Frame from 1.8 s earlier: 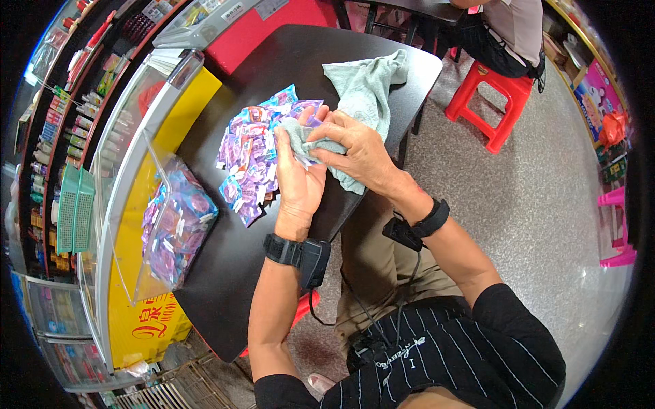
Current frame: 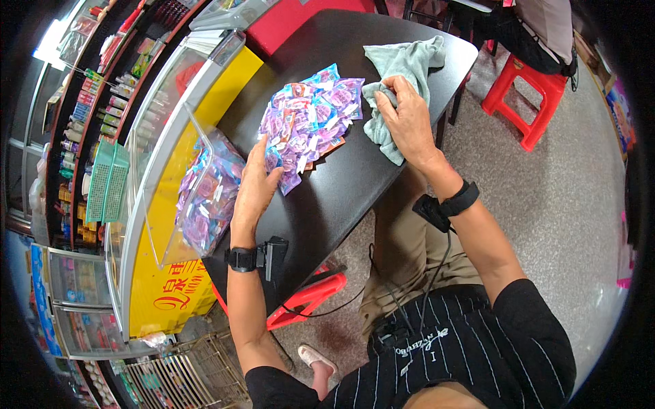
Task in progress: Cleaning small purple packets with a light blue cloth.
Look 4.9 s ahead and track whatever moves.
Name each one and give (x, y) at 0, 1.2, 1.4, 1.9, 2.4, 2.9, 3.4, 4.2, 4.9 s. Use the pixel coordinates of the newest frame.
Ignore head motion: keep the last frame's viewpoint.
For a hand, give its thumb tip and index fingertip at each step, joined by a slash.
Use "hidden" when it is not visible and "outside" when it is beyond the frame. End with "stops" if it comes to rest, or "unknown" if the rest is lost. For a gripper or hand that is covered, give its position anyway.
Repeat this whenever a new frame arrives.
small blue and purple packet: (271, 158) (347, 122) (346, 128) (339, 134) (346, 127) (347, 124) (350, 118) (342, 122) (354, 129)
left hand: (282, 170)/(263, 136) (329, 122)/(341, 107) (324, 120)/(339, 107) (323, 119)/(335, 105) (331, 119)/(343, 103) (336, 123)/(343, 105) (332, 121)/(340, 103) (323, 116)/(344, 105) (335, 118)/(352, 106)
right hand: (379, 94)/(386, 87) (369, 102)/(377, 91) (353, 127)/(354, 112) (350, 135)/(350, 121) (356, 124)/(360, 112) (358, 121)/(363, 109) (362, 111)/(363, 100) (359, 143)/(351, 127) (361, 122)/(359, 109)

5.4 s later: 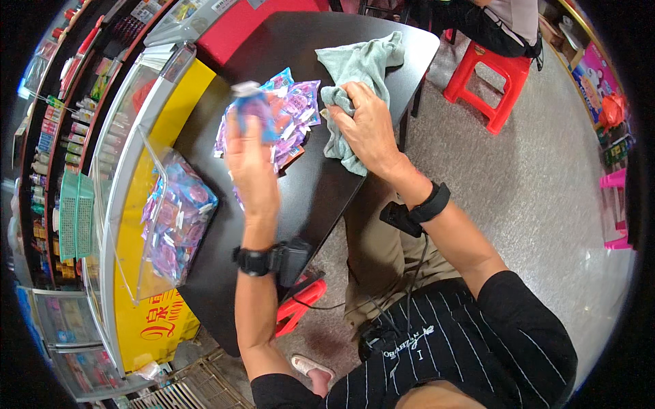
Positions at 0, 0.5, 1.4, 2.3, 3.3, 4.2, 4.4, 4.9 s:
light blue cloth: (358, 78) (356, 77) (358, 80) (355, 81) (358, 92) (349, 91) (350, 92) (352, 82)
small purple packet: hidden (246, 179) (251, 180) (296, 144) (306, 158) (305, 144) stops
left hand: (252, 114)/(252, 93) (111, 187)/(95, 179) (259, 194)/(249, 168) (274, 129)/(296, 120) (286, 126)/(312, 112) (280, 120)/(313, 102) (280, 119)/(313, 101) (285, 119)/(321, 103)
right hand: (331, 106)/(340, 95) (329, 110)/(337, 98) (331, 110)/(339, 99) (325, 118)/(330, 106) (314, 162)/(303, 143) (325, 148)/(320, 130) (328, 159)/(318, 141) (327, 138)/(326, 116)

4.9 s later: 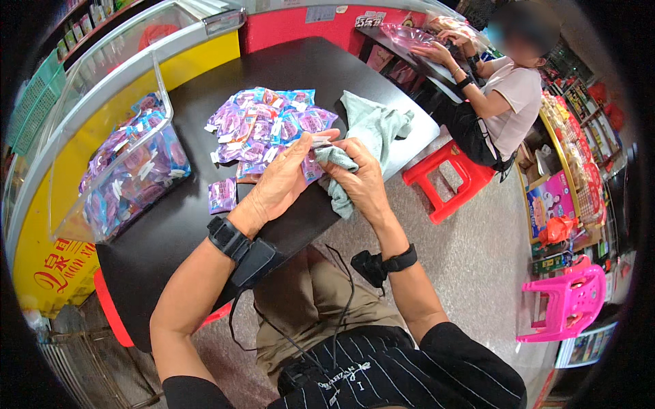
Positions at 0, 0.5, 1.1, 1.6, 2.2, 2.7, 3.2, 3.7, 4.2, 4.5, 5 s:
light blue cloth: (368, 131) (371, 136) (366, 130) (364, 134) (353, 139) (358, 138) (366, 124) (386, 120) (360, 136) (364, 134) (365, 132)
small purple packet: (313, 162) (310, 147) (309, 160) (151, 47) hidden hidden hidden hidden hidden hidden hidden
left hand: (306, 131)/(336, 134) (291, 129)/(322, 134) (305, 139)/(322, 130) (132, 31)/(156, 18) (332, 303)/(270, 214) (343, 343)/(317, 276) (212, 203)/(191, 154) (318, 345)/(291, 283) (393, 365)/(378, 312) (357, 385)/(342, 329) (348, 378)/(326, 322)
right hand: (323, 166)/(330, 147) (320, 177)/(313, 150) (326, 147)/(330, 133) (352, 136)/(358, 134) (347, 140)/(353, 137) (348, 140)/(354, 135) (357, 139)/(361, 132) (361, 138)/(366, 134) (353, 137)/(358, 132) stops

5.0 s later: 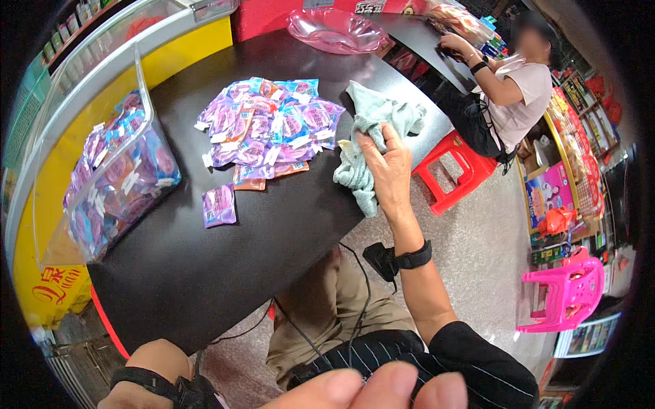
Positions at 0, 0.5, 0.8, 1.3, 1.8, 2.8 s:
left hand: (372, 405)/(345, 350) outside/(189, 376) outside/(315, 391) (447, 397)/(418, 349) outside outside

